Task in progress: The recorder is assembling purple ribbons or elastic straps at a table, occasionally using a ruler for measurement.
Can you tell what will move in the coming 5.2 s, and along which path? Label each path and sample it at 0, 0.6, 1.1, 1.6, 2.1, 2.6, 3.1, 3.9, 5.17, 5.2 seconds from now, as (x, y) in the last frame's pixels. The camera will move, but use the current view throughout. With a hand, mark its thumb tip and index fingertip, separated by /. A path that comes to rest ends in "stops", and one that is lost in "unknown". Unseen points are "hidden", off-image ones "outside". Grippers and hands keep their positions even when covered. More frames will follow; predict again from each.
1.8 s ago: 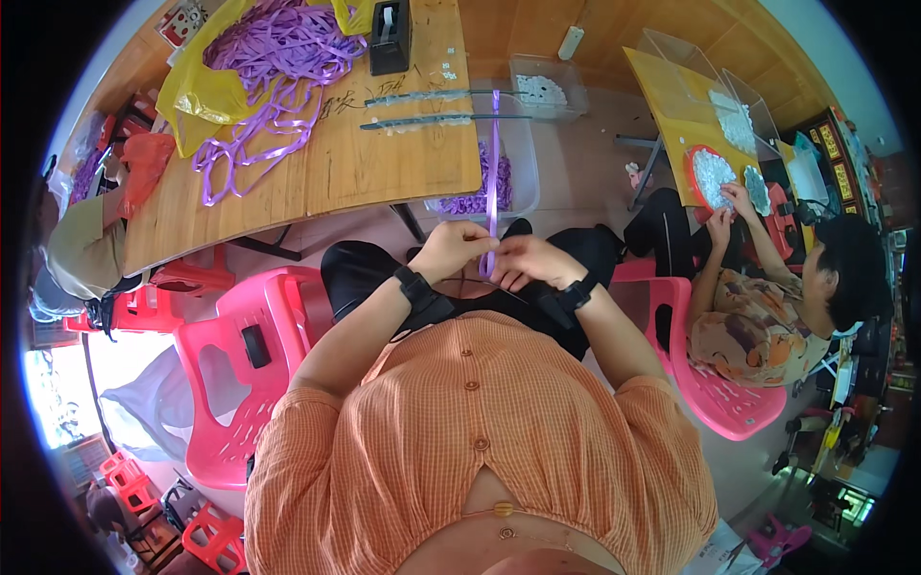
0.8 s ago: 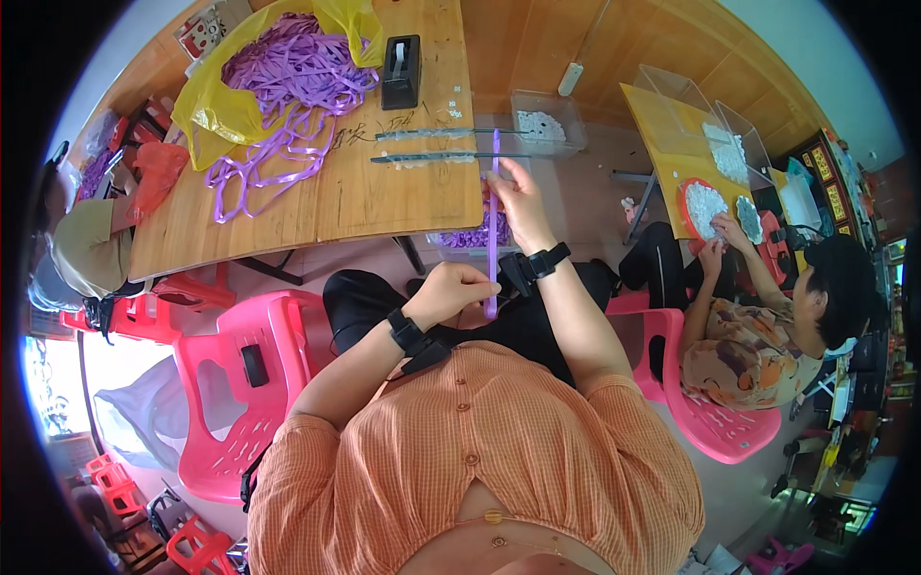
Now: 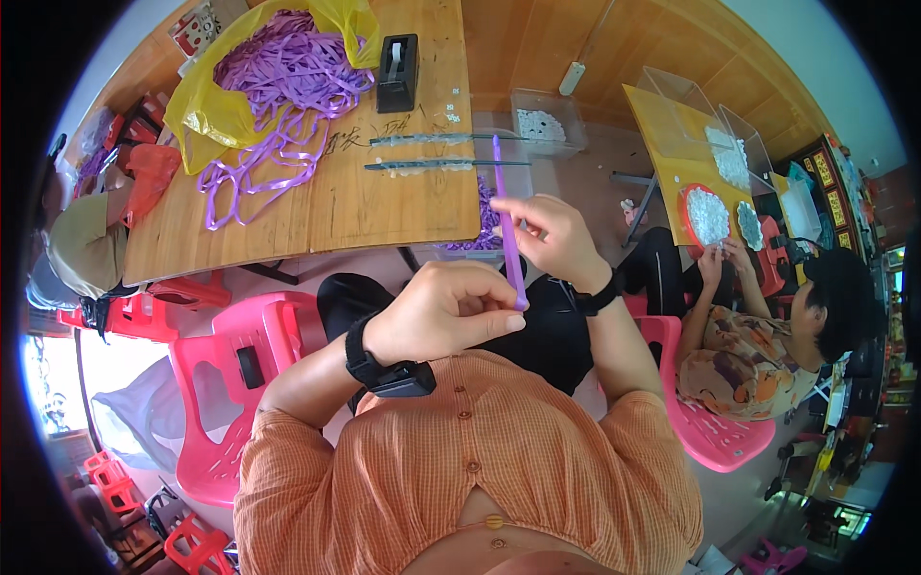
purple ribbon: (508, 230) (494, 124) (493, 169) (496, 158) (495, 192) (504, 148) (497, 139) (497, 153) (498, 169) (498, 168)
left hand: (519, 324)/(514, 309) (475, 129)/(477, 121) (495, 136)/(488, 139) (496, 138)/(484, 138) (489, 132)/(484, 134) (486, 129)/(484, 134) (483, 121)/(483, 126) (491, 134)/(487, 137) (497, 162)/(495, 172) (497, 163)/(495, 173)
right hand: (512, 218)/(502, 205) (496, 105)/(490, 103) (490, 191)/(489, 208) (477, 176)/(479, 176) (489, 256)/(484, 255) (519, 159)/(511, 143) (496, 112)/(489, 106) (496, 168)/(488, 157) (420, 64)/(421, 71) (417, 61)/(419, 68)

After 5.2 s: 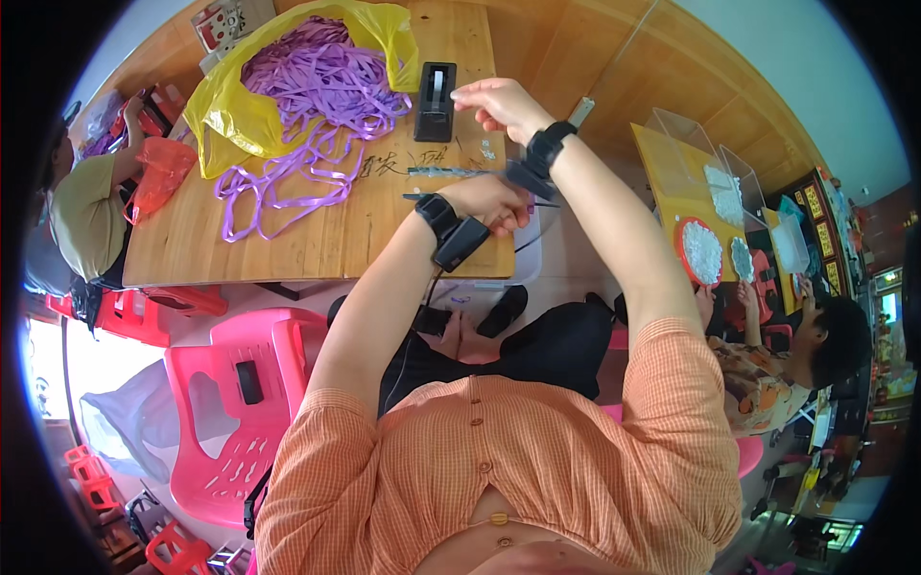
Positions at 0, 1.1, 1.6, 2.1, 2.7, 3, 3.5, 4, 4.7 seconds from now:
small piece of clear tape: (453, 96) (438, 144) (528, 175) hidden hidden hidden hidden hidden hidden
right hand: (460, 92)/(459, 99) (439, 140)/(446, 147) (530, 173)/(541, 180) (528, 190)/(545, 188) (531, 192)/(527, 189) (526, 192)/(520, 194) (552, 187)/(527, 195) (516, 192)/(503, 195) (553, 181)/(525, 195)

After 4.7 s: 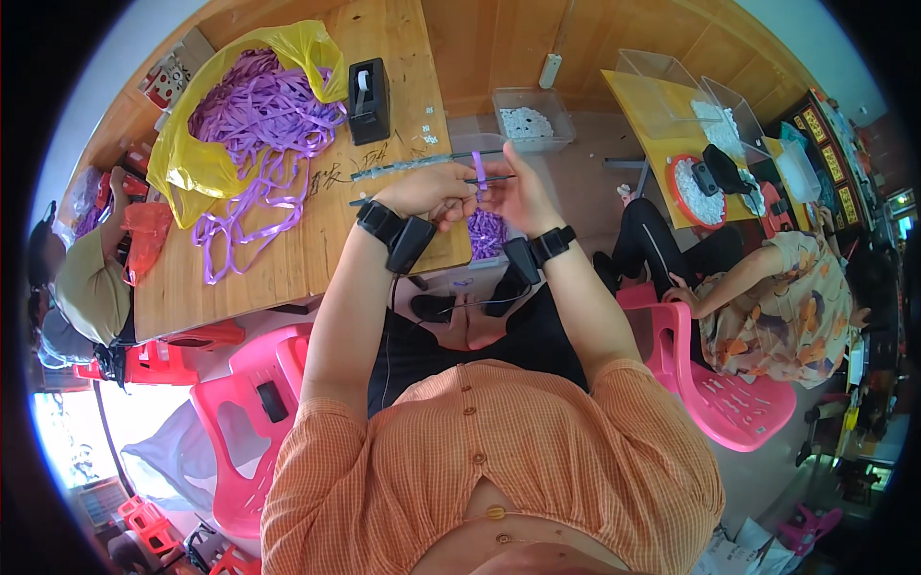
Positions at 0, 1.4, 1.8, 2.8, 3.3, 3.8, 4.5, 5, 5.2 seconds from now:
purple ribbon: (479, 170) (542, 175) hidden hidden hidden hidden hidden hidden hidden
purple ribbon: hidden hidden hidden hidden hidden (362, 255) (374, 234) (503, 230) (537, 238)
loose bunch of purple ribbons: (246, 220) (246, 220) (246, 220) (262, 199) (280, 317) (228, 253) (240, 230) (227, 234) (227, 234)
left hand: (473, 190)/(478, 192) (473, 188)/(486, 180) (471, 184)/(485, 177) (265, 150)/(259, 150) (294, 205)/(301, 188) (307, 244)/(306, 226) (232, 182)/(226, 154) (484, 273)/(486, 281) (492, 274)/(494, 271)
right hand: (504, 149)/(480, 171) (549, 164)/(537, 166) (533, 166)/(533, 163) outside (441, 300)/(441, 250) (418, 231)/(408, 224) (432, 241)/(418, 235) (539, 218)/(531, 197) (574, 206)/(569, 184)

